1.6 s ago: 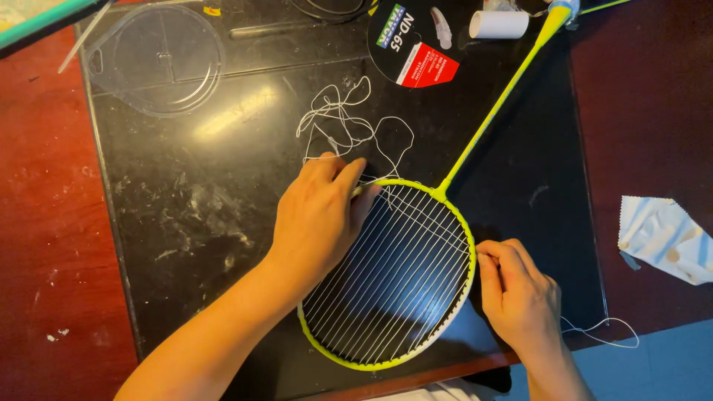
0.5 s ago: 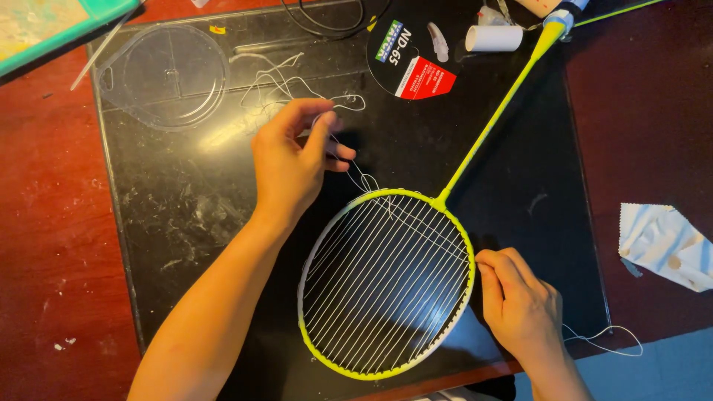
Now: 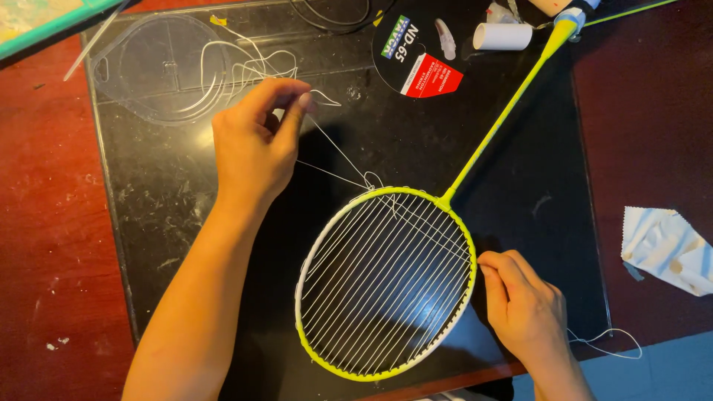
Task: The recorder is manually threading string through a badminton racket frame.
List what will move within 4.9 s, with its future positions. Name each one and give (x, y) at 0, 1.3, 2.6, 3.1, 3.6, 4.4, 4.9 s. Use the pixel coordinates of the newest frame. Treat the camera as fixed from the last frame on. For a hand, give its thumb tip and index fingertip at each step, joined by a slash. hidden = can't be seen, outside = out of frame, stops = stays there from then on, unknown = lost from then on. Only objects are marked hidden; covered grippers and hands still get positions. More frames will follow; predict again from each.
neon yellow and white badminton racket: (385, 283) (393, 290) (376, 273) (368, 267) (372, 275) (361, 279) (362, 278)
white racket string: (278, 89) (258, 139) (527, 277) (464, 220) (384, 146) (496, 278) (517, 292)
left hand: (305, 100)/(307, 92) (229, 69)/(237, 73) (342, 205)/(323, 170) (337, 195)/(320, 160) (369, 179)/(346, 175) (353, 157)/(331, 153) (345, 152)/(329, 152)
right hand: (488, 267)/(485, 259) (495, 277)/(492, 269) outside unknown

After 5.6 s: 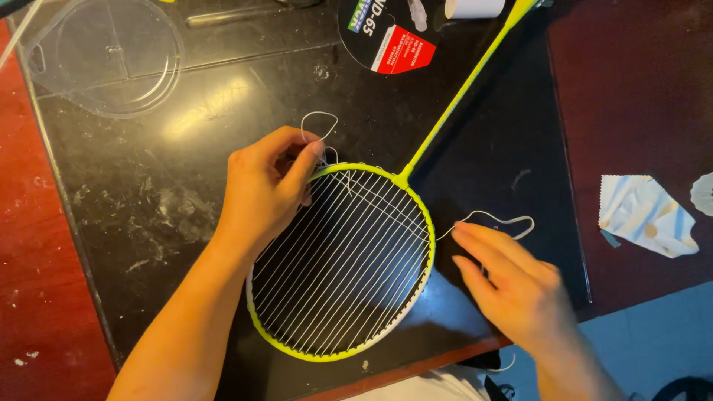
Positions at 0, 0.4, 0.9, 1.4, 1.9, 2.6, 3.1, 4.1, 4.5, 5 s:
neon yellow and white badminton racket: (341, 262) (347, 257) (351, 259) (354, 265) (357, 266) (355, 266) (356, 271) (352, 263) (356, 260) (350, 261)
white racket string: (323, 139) (296, 152) (286, 126) (328, 170) (303, 146) (319, 129) (328, 138) (311, 121) (313, 125) (310, 128)
left hand: (322, 147)/(322, 148) (270, 113)/(276, 120) (230, 82)/(236, 90) (310, 176)/(313, 156) (264, 140)/(256, 124) (335, 158)/(314, 166) (332, 156)/(323, 170) (280, 92)/(286, 104) (259, 84)/(276, 99) (257, 81)/(269, 96)
right hand: (472, 261)/(474, 232) (449, 245)/(448, 236) (451, 245)/(450, 235) (454, 248)/(453, 239) (455, 248)/(456, 241) (456, 249)/(456, 240) (460, 247)/(460, 239) (457, 250)/(455, 241) (458, 248)/(456, 237) (466, 256)/(454, 235)

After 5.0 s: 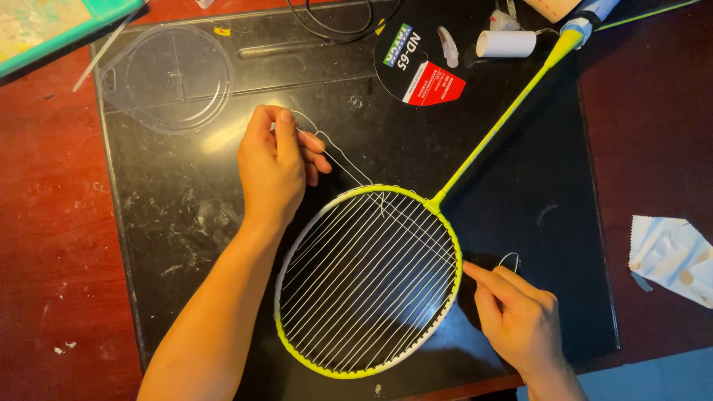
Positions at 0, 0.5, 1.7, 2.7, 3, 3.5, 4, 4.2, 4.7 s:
neon yellow and white badminton racket: (369, 281) (369, 281) (352, 277) (370, 292) (371, 292) (369, 291) (369, 292) (368, 295) (364, 298)
white racket string: (334, 154) (335, 165) (525, 286) (360, 187) (356, 181) (355, 180) (351, 186) stops
left hand: (289, 112)/(298, 124) (309, 131)/(303, 129) (340, 199)/(327, 170) (347, 176)/(349, 184) (335, 160)/(343, 170) (340, 180)/(345, 157) (327, 183)/(340, 169) (324, 174)/(338, 149) (331, 158)/(336, 171)
right hand: (482, 281)/(470, 260) (486, 291)/(462, 256) (673, 338)/(650, 313) (470, 278)/(468, 267) (471, 277)/(468, 268) (471, 280)/(468, 272) (475, 284)/(471, 273) (477, 286)/(472, 275) (475, 290)/(470, 274)

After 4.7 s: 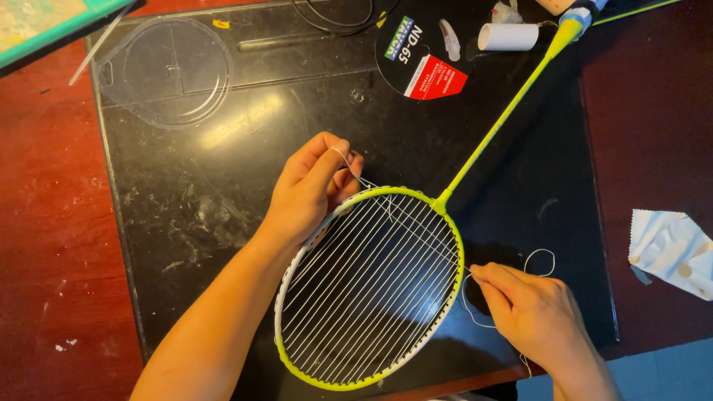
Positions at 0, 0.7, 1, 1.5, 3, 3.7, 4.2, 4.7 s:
neon yellow and white badminton racket: (370, 287) (368, 301) (376, 299) (355, 278) (359, 274) (358, 273) (372, 294) (372, 294)
white racket string: (356, 175) (485, 294) (490, 293) (506, 287) (540, 320) (555, 308) (557, 302) (556, 308)
left hand: (341, 146)/(345, 160) (352, 171)/(331, 178) (351, 186)/(334, 181) (353, 194)/(353, 177) (348, 188)/(351, 178) (346, 191)/(350, 178) (473, 400)/(476, 360) outside/(476, 364)
right hand: (480, 281)/(475, 265) (489, 301)/(476, 285) (490, 297)/(482, 283) (517, 295)/(509, 283) (585, 356)/(575, 339) (597, 360)/(595, 326) outside (479, 366)/(483, 356)

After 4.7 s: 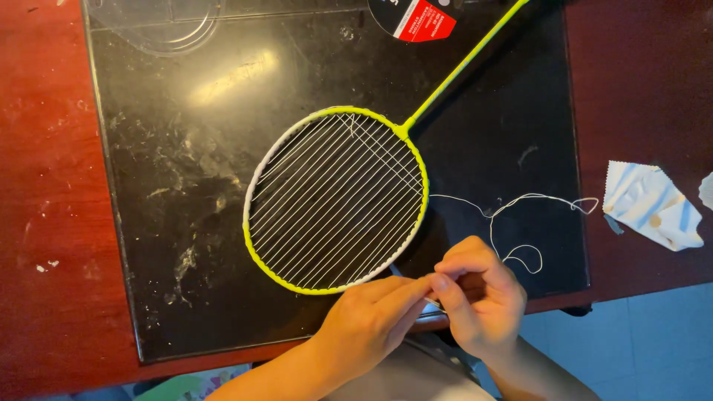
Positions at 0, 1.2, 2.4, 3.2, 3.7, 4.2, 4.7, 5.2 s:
neon yellow and white badminton racket: (336, 200) (330, 176) stops
white racket string: (510, 217) (490, 176) (492, 173) (494, 174) (494, 174) (495, 174) (495, 175) (493, 169)
left hand: (426, 310)/(433, 270) (412, 237)/(406, 221) (406, 241)/(400, 219) (407, 241)/(405, 206) stops
right hand: (437, 276)/(442, 267) (431, 221)/(431, 208) (439, 212)/(441, 198) (435, 214)/(437, 201) (435, 216)/(439, 205) (432, 217)/(433, 202) (434, 219)/(433, 204) (431, 214)/(433, 192)

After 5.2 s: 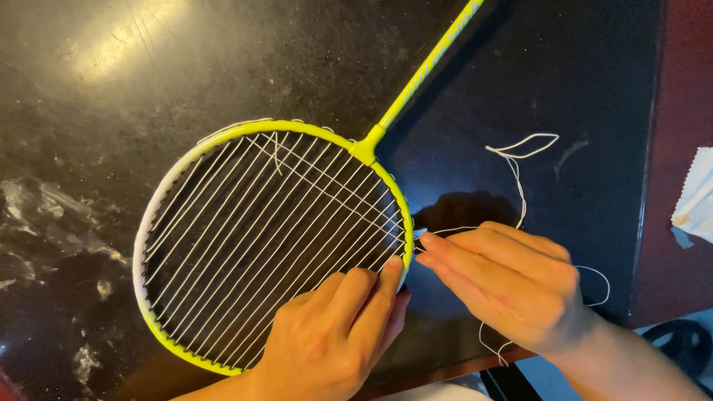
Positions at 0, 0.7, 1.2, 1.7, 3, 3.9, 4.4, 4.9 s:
left hand: (399, 300)/(395, 258) (398, 300)/(395, 257) (398, 299)/(395, 257) (396, 295)/(395, 257) (395, 296)/(397, 257) (394, 295)/(393, 257) (394, 290)/(396, 258) (396, 285)/(397, 257)
right hand: (428, 261)/(432, 238) (426, 252)/(435, 243) (424, 258)/(431, 246) (423, 253)/(427, 243) stops

